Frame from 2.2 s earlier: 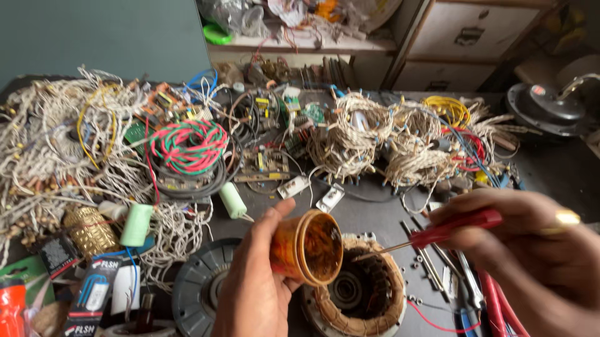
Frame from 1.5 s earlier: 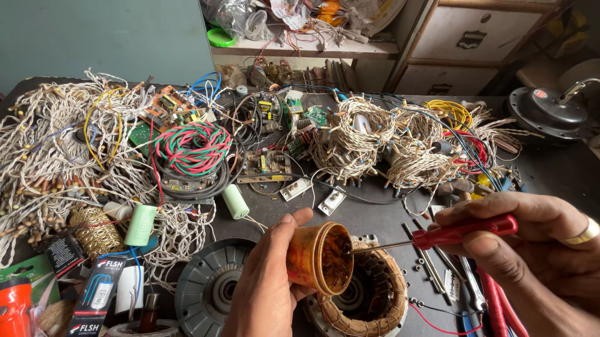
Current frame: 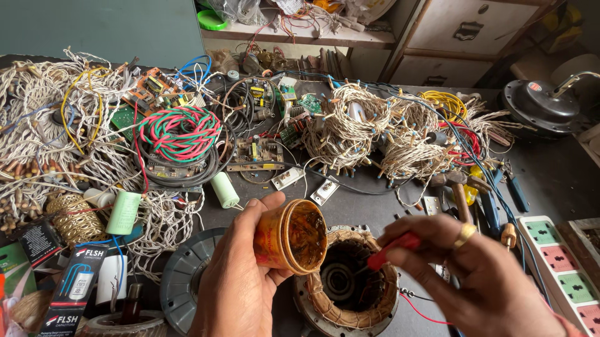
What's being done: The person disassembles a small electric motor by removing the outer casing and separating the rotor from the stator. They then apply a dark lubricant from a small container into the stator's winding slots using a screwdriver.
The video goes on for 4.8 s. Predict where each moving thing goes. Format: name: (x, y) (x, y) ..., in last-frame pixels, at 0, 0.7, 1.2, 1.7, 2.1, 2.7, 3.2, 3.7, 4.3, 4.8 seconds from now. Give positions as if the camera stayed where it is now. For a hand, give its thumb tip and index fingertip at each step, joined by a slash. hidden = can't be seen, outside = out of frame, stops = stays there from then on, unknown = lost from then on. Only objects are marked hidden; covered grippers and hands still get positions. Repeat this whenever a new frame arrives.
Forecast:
orange grease jar: (292, 237) (288, 202) (272, 189) (272, 321) (275, 323) (279, 206) (302, 195) stops
red-handled screwdriver: (382, 257) (445, 206) (474, 179) (473, 178) (461, 180) (399, 206) (390, 201) (371, 233) (360, 221) (341, 223)
left hand: (248, 202)/(277, 202) (280, 232)/(293, 191) (310, 217)/(268, 178) outside/(265, 277) outside/(263, 289) (283, 229)/(258, 179) (353, 222)/(332, 197) (393, 209)/(389, 204) (392, 229)/(378, 214) (388, 224)/(367, 206)
right hand: (400, 260)/(393, 239) (512, 190)/(486, 177) (550, 175)/(528, 172) (542, 179)/(521, 182) (520, 185)/(501, 186) (451, 208)/(442, 193) (444, 210)/(430, 195) (411, 224)/(405, 199) (508, 219)/(442, 185) (551, 199)/(458, 164)

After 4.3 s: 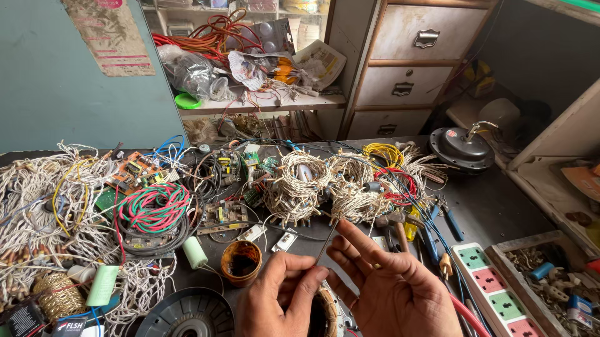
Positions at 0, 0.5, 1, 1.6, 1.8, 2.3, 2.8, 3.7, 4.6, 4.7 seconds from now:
red-handled screwdriver: (314, 267) (295, 271) (287, 268) (308, 260) (309, 261) (305, 260) (336, 274) (392, 301) stops
left hand: (319, 273)/(310, 262) (311, 270)/(294, 258) (301, 269)/(286, 256) (314, 267)/(309, 253) (315, 269)/(310, 256) (309, 261)/(308, 256) outside/(404, 325) outside outside outside
right hand: (392, 255)/(350, 233) (405, 239)/(350, 219) (397, 245)/(335, 222) (414, 238)/(357, 222) (411, 235)/(353, 224) (451, 213)/(398, 187) (523, 214)/(484, 178) (399, 238)/(394, 224) (397, 241)/(401, 239) (398, 240)/(401, 240)

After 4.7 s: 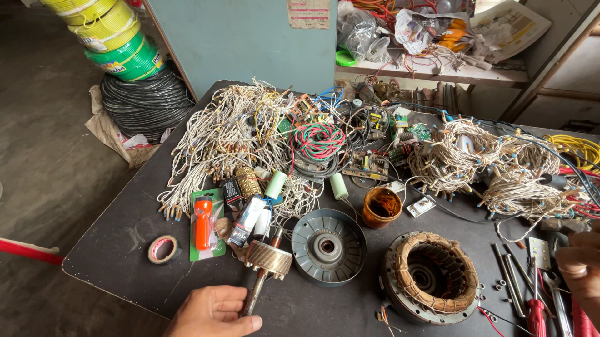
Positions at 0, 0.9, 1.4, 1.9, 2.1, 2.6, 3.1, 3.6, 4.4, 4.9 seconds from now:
metal rotor with shaft: (268, 259) hidden hidden (402, 275) (436, 264) (409, 251) (376, 247) (373, 248) (375, 245) (374, 243)
right hand: (564, 254)/(570, 255) outside (565, 248)/(499, 206) (484, 273)/(468, 215) (514, 258)/(489, 223) (461, 264)/(506, 236) (474, 281)/(500, 236) (463, 268)/(458, 244) (469, 251)/(457, 234) (462, 287)/(479, 240)

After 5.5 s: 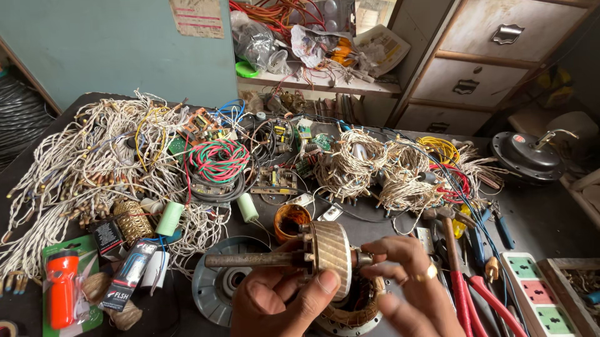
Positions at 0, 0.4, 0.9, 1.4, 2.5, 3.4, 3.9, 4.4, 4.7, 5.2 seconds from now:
metal rotor with shaft: (327, 258) (323, 261) (323, 260) (315, 252) (318, 258) (262, 238) (247, 237) (259, 233) stops
left hand: (324, 281)/(317, 244) (323, 280)/(311, 241) (324, 283)/(308, 236) (328, 291)/(296, 228) (323, 285)/(305, 233) (267, 259)/(258, 230) (246, 251)/(247, 232) (259, 255)/(252, 228) (258, 254)/(251, 227) (260, 254)/(257, 224)
right hand: (378, 296)/(373, 247) (353, 319)/(368, 260) (424, 279)/(361, 262) (467, 238)/(346, 251) (357, 295)/(364, 245) (383, 270)/(368, 252) (310, 235)/(291, 215) (296, 235)/(285, 225) (289, 238)/(271, 218) (307, 238)/(292, 211)

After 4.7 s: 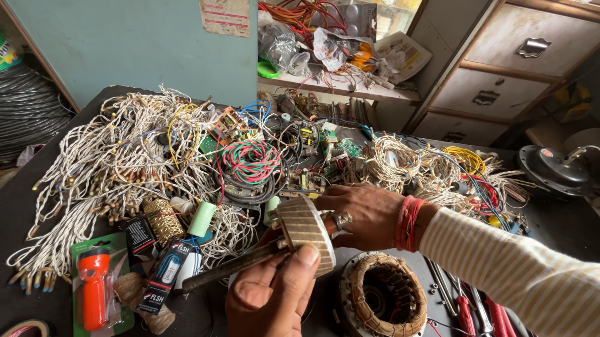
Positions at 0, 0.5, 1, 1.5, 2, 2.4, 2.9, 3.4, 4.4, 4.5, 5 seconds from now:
metal rotor with shaft: (304, 237) (308, 239) (326, 254) (329, 256) (324, 256) (323, 255) (320, 255) (321, 262) (418, 330) (420, 333) (462, 288)
left hand: (308, 258)/(293, 229) (312, 259)/(302, 227) (331, 266)/(322, 240) (335, 273)/(327, 243) (320, 269)/(323, 251) (317, 265)/(323, 254) (314, 266)/(319, 256) (311, 278)/(318, 261) (390, 322)/(398, 307) (383, 320)/(395, 313) (284, 239)/(352, 251)
right hand: (328, 242)/(309, 221) (349, 244)/(334, 215) (395, 299)/(398, 249) (384, 325)/(386, 262) (381, 321)/(385, 266) (471, 278)/(389, 250) (487, 256)/(399, 241) (535, 246)/(433, 220) (357, 291)/(333, 193) (354, 298)/(328, 193) (516, 205)/(530, 131)

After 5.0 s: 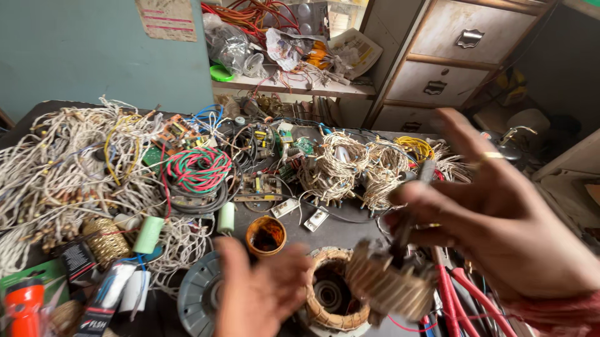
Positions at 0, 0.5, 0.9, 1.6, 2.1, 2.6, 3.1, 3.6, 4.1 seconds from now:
metal rotor with shaft: (391, 281) (424, 282) (390, 278) (342, 278) (334, 283) (332, 286) (330, 291) (330, 293) (332, 288)
left hand: (231, 251)/(305, 253) (314, 296)/(303, 274) (316, 296)/(299, 267) (295, 298)/(289, 262) (295, 296)/(290, 259) (303, 299)/(293, 258) (306, 301)/(302, 262) (306, 302)/(302, 261) (317, 305)/(302, 261)
right hand: (428, 193)/(442, 120) (507, 205)/(488, 211) (454, 218)/(458, 205) (375, 245)/(435, 181) (363, 264)/(431, 199) (354, 276)/(418, 212) (347, 283)/(406, 222) (347, 294)/(388, 244) (349, 290)/(383, 213)

